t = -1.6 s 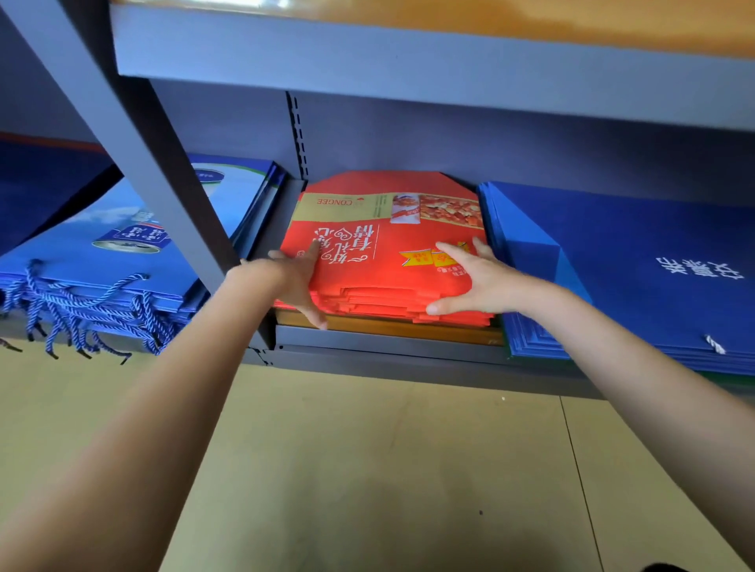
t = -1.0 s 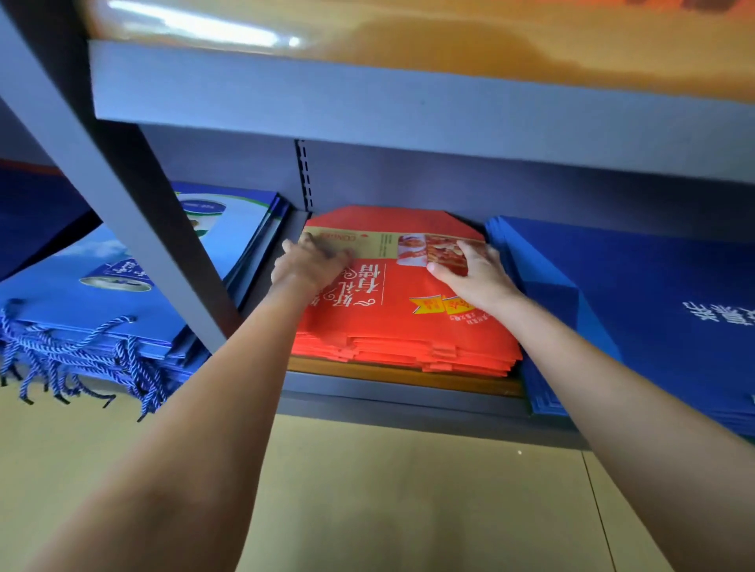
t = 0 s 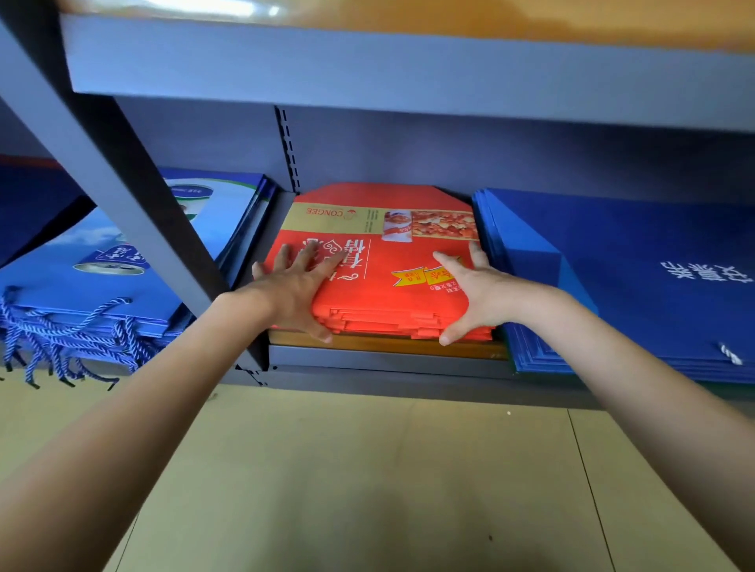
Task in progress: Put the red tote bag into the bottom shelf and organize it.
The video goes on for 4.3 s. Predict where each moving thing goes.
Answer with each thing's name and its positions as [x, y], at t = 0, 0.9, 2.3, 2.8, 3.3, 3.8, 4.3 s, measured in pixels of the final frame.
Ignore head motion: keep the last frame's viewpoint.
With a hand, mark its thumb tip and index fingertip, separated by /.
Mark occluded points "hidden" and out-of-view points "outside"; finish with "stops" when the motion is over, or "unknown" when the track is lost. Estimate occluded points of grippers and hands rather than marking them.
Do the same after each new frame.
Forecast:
stack of red tote bags: [380, 255] [379, 255] [375, 255] [376, 255] [378, 255] [378, 257] [363, 254]
left hand: [331, 341]/[341, 247] [304, 340]/[313, 248] [384, 316]/[392, 283] [351, 329]/[344, 253] [302, 344]/[301, 243] [300, 345]/[308, 246] [524, 378]/[526, 298]
right hand: [440, 344]/[433, 248] [461, 347]/[433, 256] [460, 336]/[454, 287] [456, 339]/[455, 273] [452, 341]/[447, 263] [462, 342]/[451, 265] [626, 366]/[595, 310]

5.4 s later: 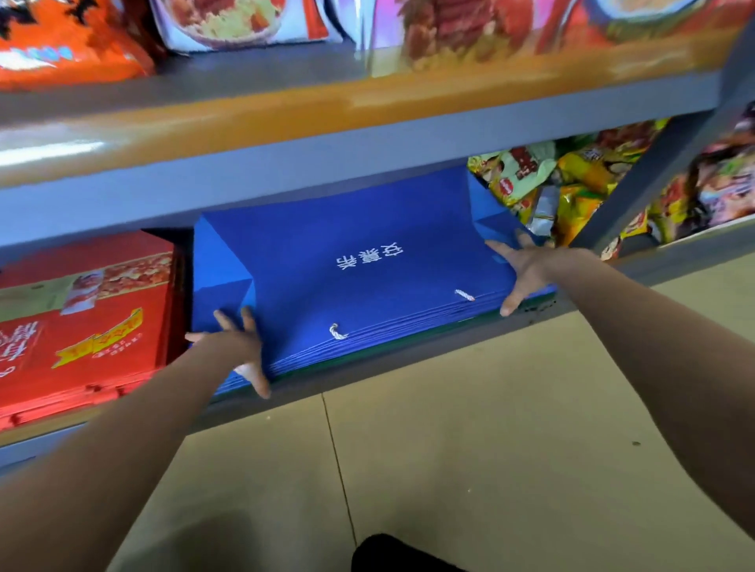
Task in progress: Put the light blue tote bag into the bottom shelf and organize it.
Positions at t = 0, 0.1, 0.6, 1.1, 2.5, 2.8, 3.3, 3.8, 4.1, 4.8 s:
left hand: [277, 386]/[239, 304] [277, 392]/[243, 304] [257, 397]/[235, 304] [245, 398]/[234, 306] [286, 377]/[275, 313] [312, 361]/[301, 312] [215, 348]/[219, 334] outside outside outside
right hand: [504, 320]/[487, 239] [505, 319]/[483, 244] [511, 319]/[484, 245] [513, 322]/[483, 247] [406, 327]/[380, 271] [389, 345]/[352, 284] [285, 350]/[265, 300] [112, 383]/[94, 365] outside outside

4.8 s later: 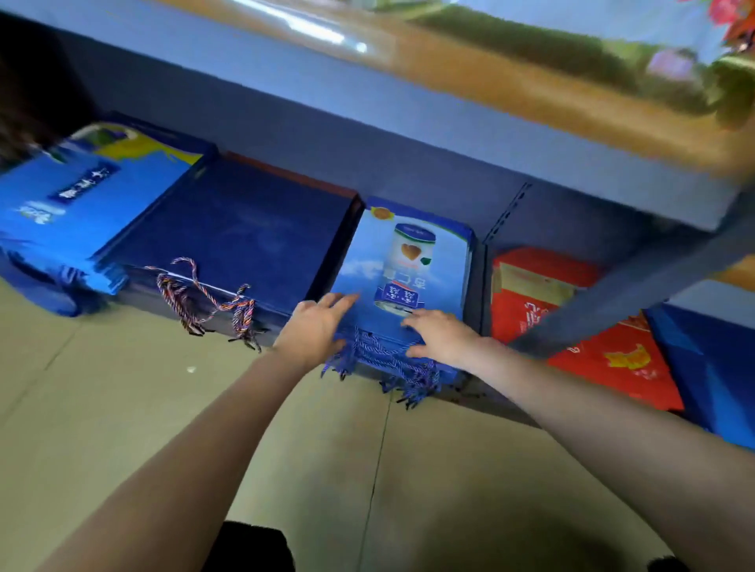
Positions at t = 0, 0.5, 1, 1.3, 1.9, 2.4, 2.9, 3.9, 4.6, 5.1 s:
stack of light blue tote bags: [403, 287] [403, 302] [410, 299] [407, 300] [410, 296] [409, 293] [412, 298] [409, 295] [412, 292] [417, 291]
left hand: [347, 335]/[358, 290] [345, 339]/[342, 327] [331, 342]/[351, 312] [344, 312]/[347, 311] [371, 316]/[374, 302] [340, 332]/[356, 299] [362, 310]/[366, 298] [357, 343]/[384, 287] [375, 299]/[381, 281] [397, 336]/[408, 325]
right hand: [406, 349]/[402, 320] [424, 326]/[428, 332] [377, 344]/[381, 305] [393, 347]/[397, 314] [410, 365]/[423, 332] [414, 363]/[422, 339] [420, 338]/[425, 330] [421, 367]/[426, 346] [442, 360]/[450, 339] [439, 361]/[438, 357]

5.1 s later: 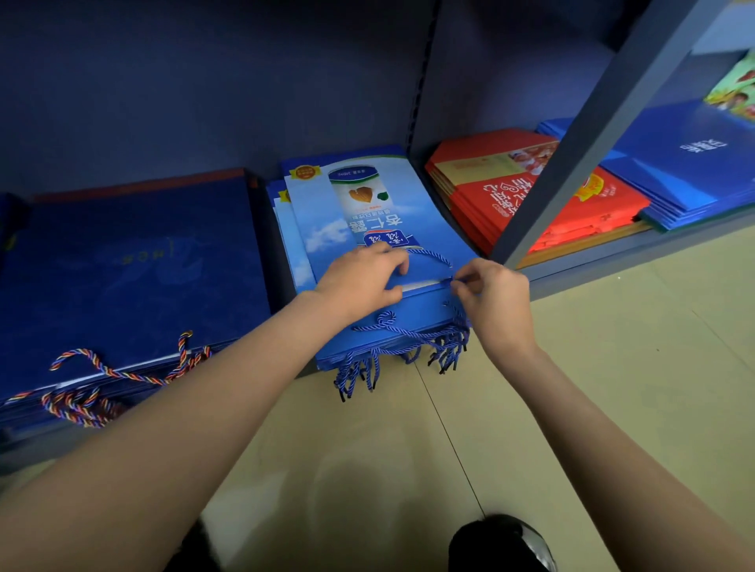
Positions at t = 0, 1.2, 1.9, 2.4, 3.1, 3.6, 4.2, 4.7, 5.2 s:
stack of light blue tote bags: [373, 238] [366, 241] [354, 246] [367, 247] [368, 239] [371, 240] [366, 242] [369, 245] [375, 254]
left hand: [401, 283]/[402, 266] [389, 286]/[385, 254] [360, 301]/[360, 291] [373, 319]/[371, 284] [363, 224]/[365, 207] [369, 246]/[373, 224] [371, 290]/[371, 266] [356, 317]/[356, 293] [372, 346]/[370, 324]
right hand: [458, 281]/[454, 278] [369, 330]/[377, 335] [429, 296]/[424, 259] [424, 343]/[436, 315] [408, 290]/[384, 250] [409, 310]/[412, 281] [423, 299]/[410, 287] [438, 289]/[432, 261] [466, 326]/[462, 297]

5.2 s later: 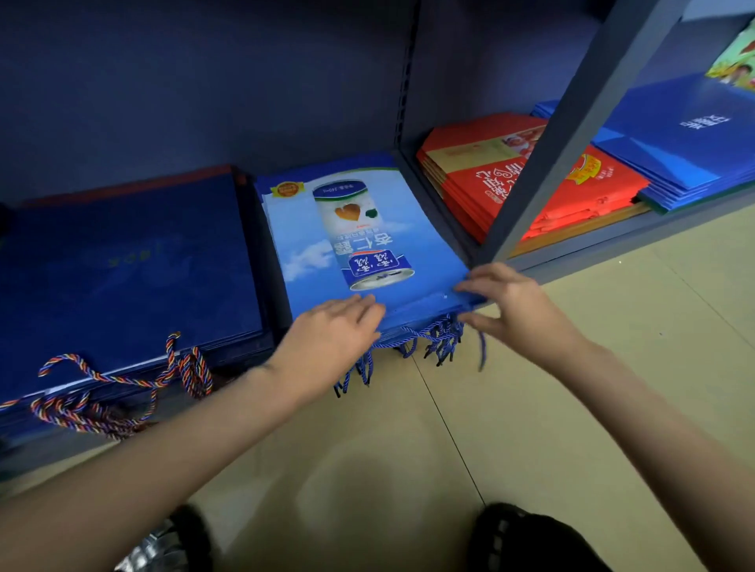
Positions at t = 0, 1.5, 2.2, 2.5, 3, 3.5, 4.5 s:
stack of light blue tote bags: [363, 248] [356, 249] [352, 237] [341, 241] [342, 235] [343, 234] [337, 228]
left hand: [363, 341]/[360, 319] [332, 376]/[325, 288] [348, 344]/[300, 251] [318, 353]/[305, 262] [309, 340]/[295, 253] [352, 307]/[339, 249] [336, 252]/[323, 246]
right hand: [459, 318]/[455, 288] [440, 346]/[425, 256] [429, 307]/[451, 215] [419, 324]/[419, 236] [424, 313]/[427, 233] [419, 289]/[428, 241] [450, 252]/[454, 250]

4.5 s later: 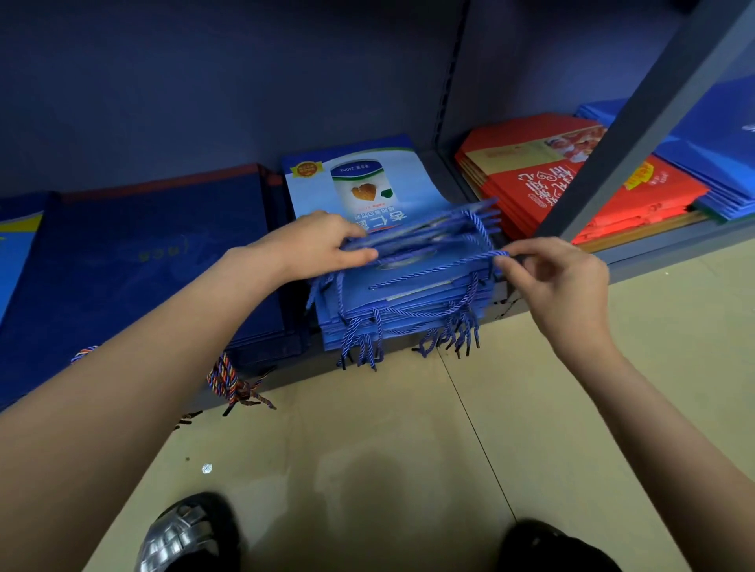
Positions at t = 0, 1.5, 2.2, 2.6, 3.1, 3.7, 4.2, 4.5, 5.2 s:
left hand: [377, 251]/[363, 245] [365, 209]/[352, 218] [390, 282]/[376, 251] [371, 323]/[346, 247] [366, 333]/[341, 246] [376, 318]/[376, 249] [379, 296]/[382, 239] [378, 268]/[378, 220] [363, 241]/[373, 195]
right hand: [496, 256]/[501, 253] [388, 275]/[404, 238] [450, 269]/[462, 224] [453, 290]/[458, 234] [455, 295]/[464, 233] [446, 308]/[451, 308] [418, 305]/[431, 294] [432, 293]/[436, 301] [429, 309]/[424, 264]

